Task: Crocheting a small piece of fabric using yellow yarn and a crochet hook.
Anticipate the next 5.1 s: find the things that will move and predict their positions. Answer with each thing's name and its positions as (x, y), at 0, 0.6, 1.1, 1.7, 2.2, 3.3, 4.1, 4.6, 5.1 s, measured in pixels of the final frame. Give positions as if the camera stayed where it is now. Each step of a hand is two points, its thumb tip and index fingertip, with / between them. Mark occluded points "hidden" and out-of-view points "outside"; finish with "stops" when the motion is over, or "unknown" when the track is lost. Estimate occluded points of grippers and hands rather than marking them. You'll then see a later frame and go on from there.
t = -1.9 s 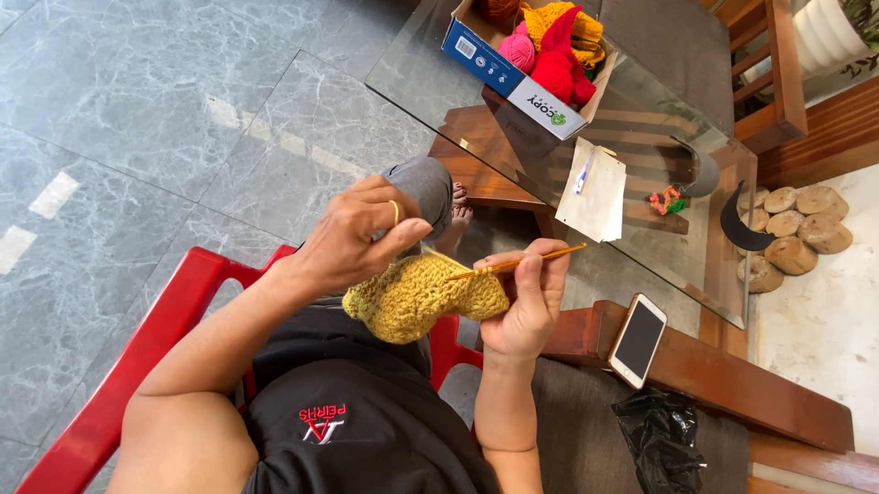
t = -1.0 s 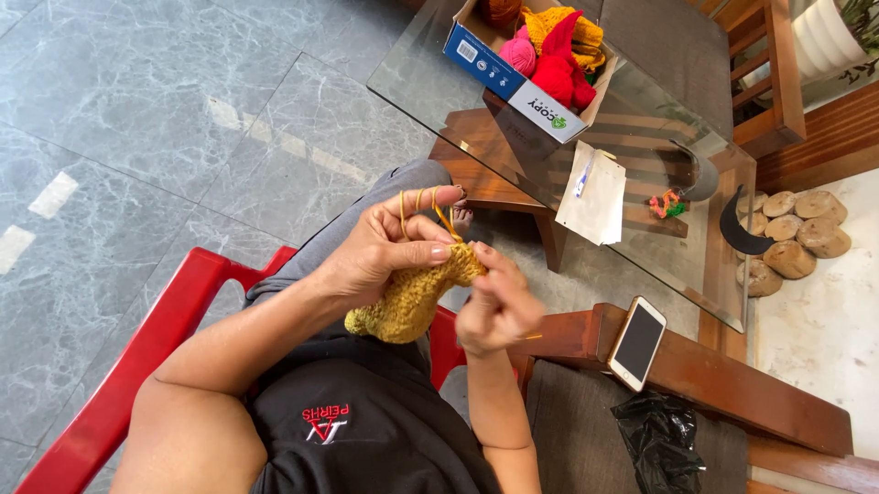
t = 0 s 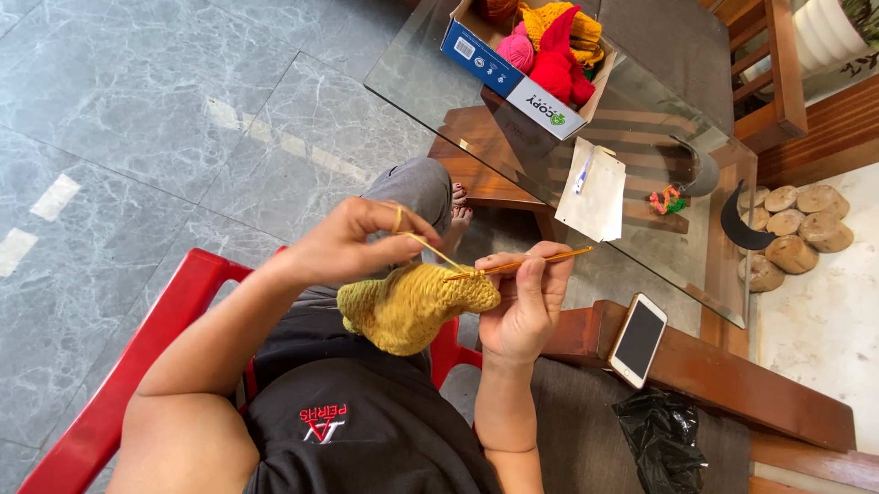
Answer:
yellow crocheted piece with yarn: (415, 305) (416, 296) (412, 299) (411, 307) (418, 306) (545, 354) (490, 328) (454, 317) (446, 318)
orange crochet hook: (525, 262) (465, 277) (484, 277) (504, 275) (518, 266) (671, 326) (610, 282) (557, 264) (543, 253)
left hand: (423, 248)/(411, 265) (460, 269)/(454, 176) (447, 263)/(463, 202) (452, 283)/(464, 221) (420, 241)/(401, 250) (331, 75)/(362, 48) unknown
right hand: (541, 262)/(539, 259) (451, 272)/(464, 277) (487, 288)/(493, 283) (518, 279)/(521, 275) (538, 264)/(536, 263) (704, 325)/(706, 316) (619, 280)/(629, 270) (576, 259)/(576, 253) (561, 247)/(559, 244)

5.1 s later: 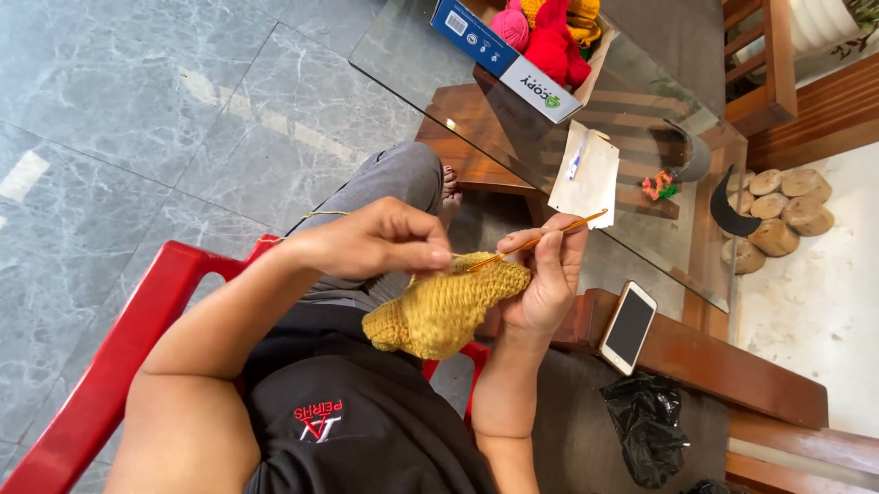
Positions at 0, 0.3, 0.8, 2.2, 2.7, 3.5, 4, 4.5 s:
yellow crocheted piece with yarn: (439, 306) (433, 312) (437, 313) (398, 302) (398, 305) (413, 279) (420, 275) (421, 290)
orange crochet hook: (538, 239) (534, 243) (534, 251) (502, 244) (520, 266) (483, 273) (499, 306) (472, 280)
left hand: (449, 254)/(452, 268) (442, 243)/(459, 150) (445, 251)/(437, 231) (438, 280)/(460, 233) (428, 275)/(456, 247) (445, 239)/(440, 237) (423, 227)/(447, 250) (466, 257)/(446, 143)
right hand: (558, 232)/(555, 230) (546, 240)/(543, 236) (547, 246)/(547, 241) (518, 243)/(517, 238) (530, 264)/(527, 260) (470, 271)/(478, 258) (485, 299)/(496, 288) (459, 277)/(468, 274)

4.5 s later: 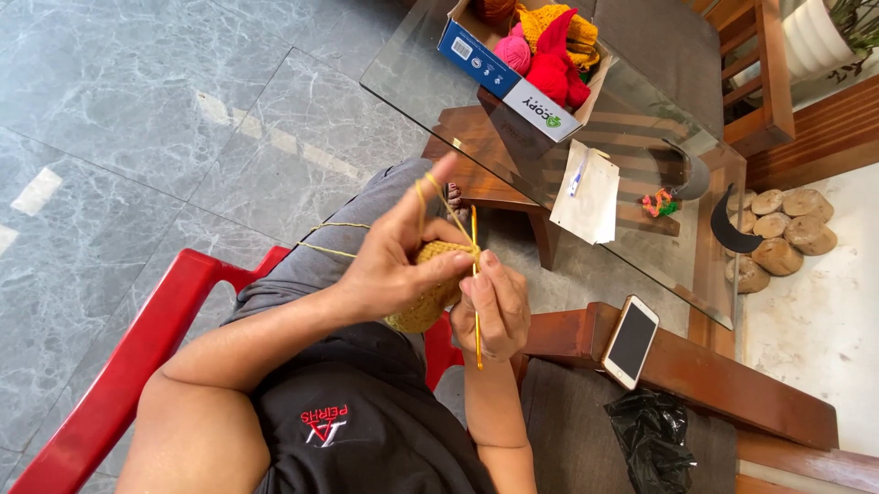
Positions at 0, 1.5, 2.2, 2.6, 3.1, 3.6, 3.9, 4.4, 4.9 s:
yellow crocheted piece with yarn: (429, 295) (403, 298) (419, 301) (415, 299) (429, 304) (383, 299) (378, 301) (414, 299) (400, 306)
orange crochet hook: (477, 287) (492, 288) (514, 275) (526, 272) (477, 281) (494, 303) (507, 309) (490, 287) (517, 274)
left hand: (472, 264)/(454, 158) (454, 266)/(460, 172) (460, 279)/(475, 208) (414, 229)/(407, 256) (465, 271)/(430, 154) (418, 275)/(454, 181) (404, 277)/(457, 201) (457, 284)/(461, 180) (430, 287)/(468, 193)
right hand: (464, 284)/(474, 281) (488, 293)/(492, 290) (519, 280)/(521, 275) (537, 273)/(534, 271) (466, 282)/(474, 283) (493, 315)/(489, 305) (510, 320)/(508, 311) (488, 290)/(492, 282) (533, 278)/(526, 273)

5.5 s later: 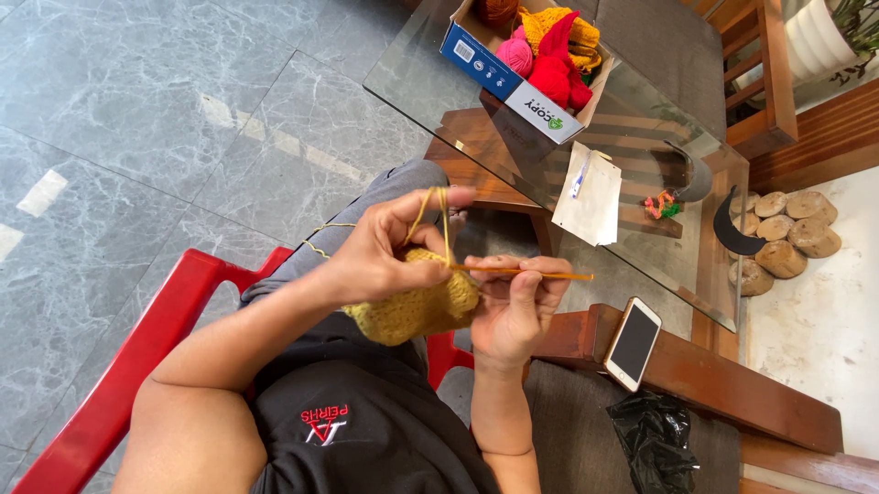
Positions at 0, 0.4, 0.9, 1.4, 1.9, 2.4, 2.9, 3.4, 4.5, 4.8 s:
yellow crocheted piece with yarn: (409, 303) (424, 294) (416, 302) (410, 302) (406, 300) (398, 297) (408, 303) (419, 295) (421, 299) (414, 301)
orange crochet hook: (516, 272) (500, 281) (514, 270) (498, 266) (522, 269) (460, 276) (498, 276) (500, 281) (481, 277) (498, 286)
left hand: (449, 274)/(470, 189) (461, 275)/(460, 179) (458, 277)/(447, 164) (452, 280)/(461, 186) (440, 272)/(461, 199) (443, 257)/(450, 187) (452, 273)/(463, 213) (460, 266)/(448, 162) (463, 279)/(464, 193) (452, 279)/(470, 199)
right hand: (534, 276)/(529, 271) (499, 284)/(498, 280) (520, 273)/(519, 271) (514, 269)/(511, 270) (541, 273)/(529, 269) (451, 282)/(451, 285) (511, 282)/(516, 280) (506, 275)/(496, 283) (470, 277)/(476, 281) (501, 297)/(502, 289)

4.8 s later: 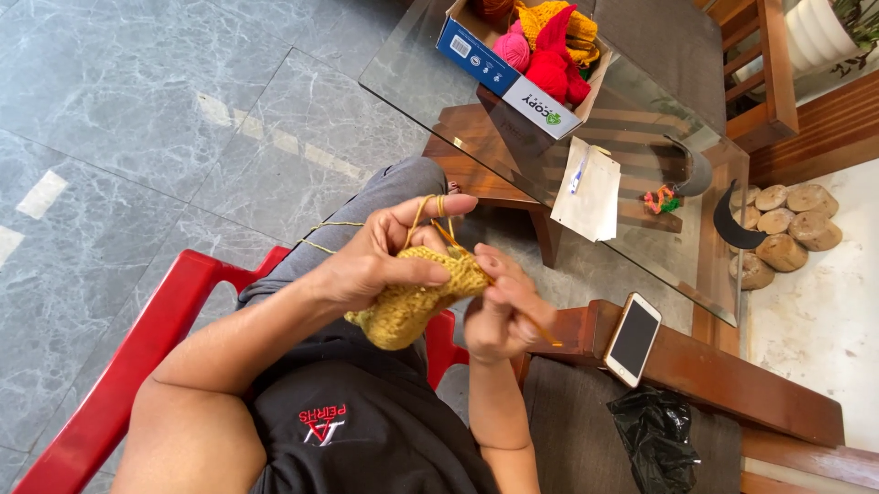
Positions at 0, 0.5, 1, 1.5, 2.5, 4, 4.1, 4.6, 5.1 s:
yellow crocheted piece with yarn: (412, 301) (391, 299) (395, 303) (413, 299) (424, 285) (429, 281) (424, 277) (405, 291) (418, 289)
orange crochet hook: (497, 284) (531, 290) (526, 285) (504, 258) (483, 269) (514, 295) (472, 284) (504, 279) (486, 281)
left hand: (450, 278)/(468, 197) (420, 271)/(456, 233) (423, 275)/(455, 227) (455, 287)/(466, 229) (454, 278)/(440, 152) (436, 260)/(450, 183) (441, 259)/(445, 172) (425, 247)/(441, 190) (455, 264)/(450, 173)
right hand: (500, 295)/(500, 287) (552, 294)/(544, 287) (545, 286)/(541, 280) (524, 259)/(518, 257) (472, 262)/(484, 276) (496, 276)/(483, 275) (463, 274)/(464, 277) (524, 285)/(531, 285) (471, 275)/(484, 280)

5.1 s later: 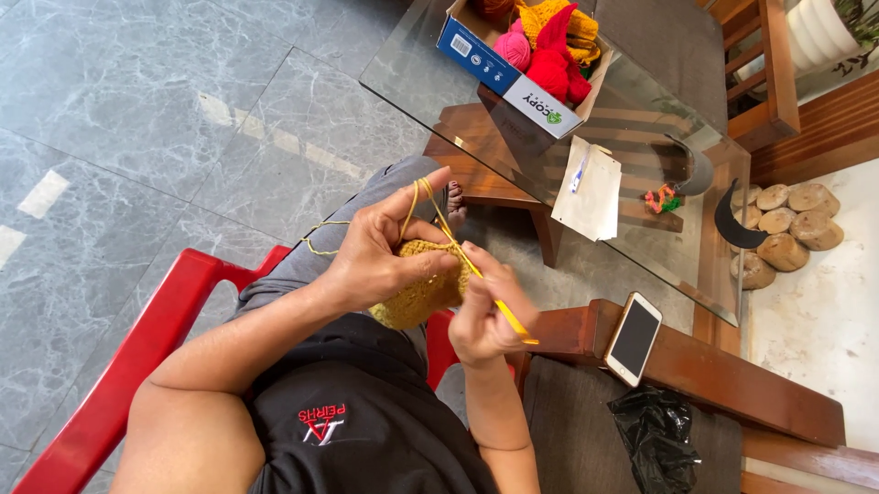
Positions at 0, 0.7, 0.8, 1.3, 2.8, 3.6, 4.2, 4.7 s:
yellow crocheted piece with yarn: (418, 290) (401, 293) (405, 296) (423, 299) (389, 299) (414, 295) (406, 297) (421, 283)
orange crochet hook: (485, 281) (523, 279) (512, 276) (533, 264) (507, 314) (482, 278) (514, 265) (461, 277)
left hand: (454, 265)/(449, 173) (440, 263)/(453, 205) (448, 268)/(458, 200) (423, 239)/(413, 249) (410, 272)/(454, 189) (447, 274)/(450, 176) (437, 272)/(458, 200) (444, 258)/(450, 185)
right hand: (471, 276)/(483, 280) (533, 283)/(537, 283) (518, 280)/(524, 280) (548, 264)/(546, 260) (508, 324)/(508, 314) (479, 280)/(476, 270) (538, 268)/(527, 265) (453, 286)/(454, 288)

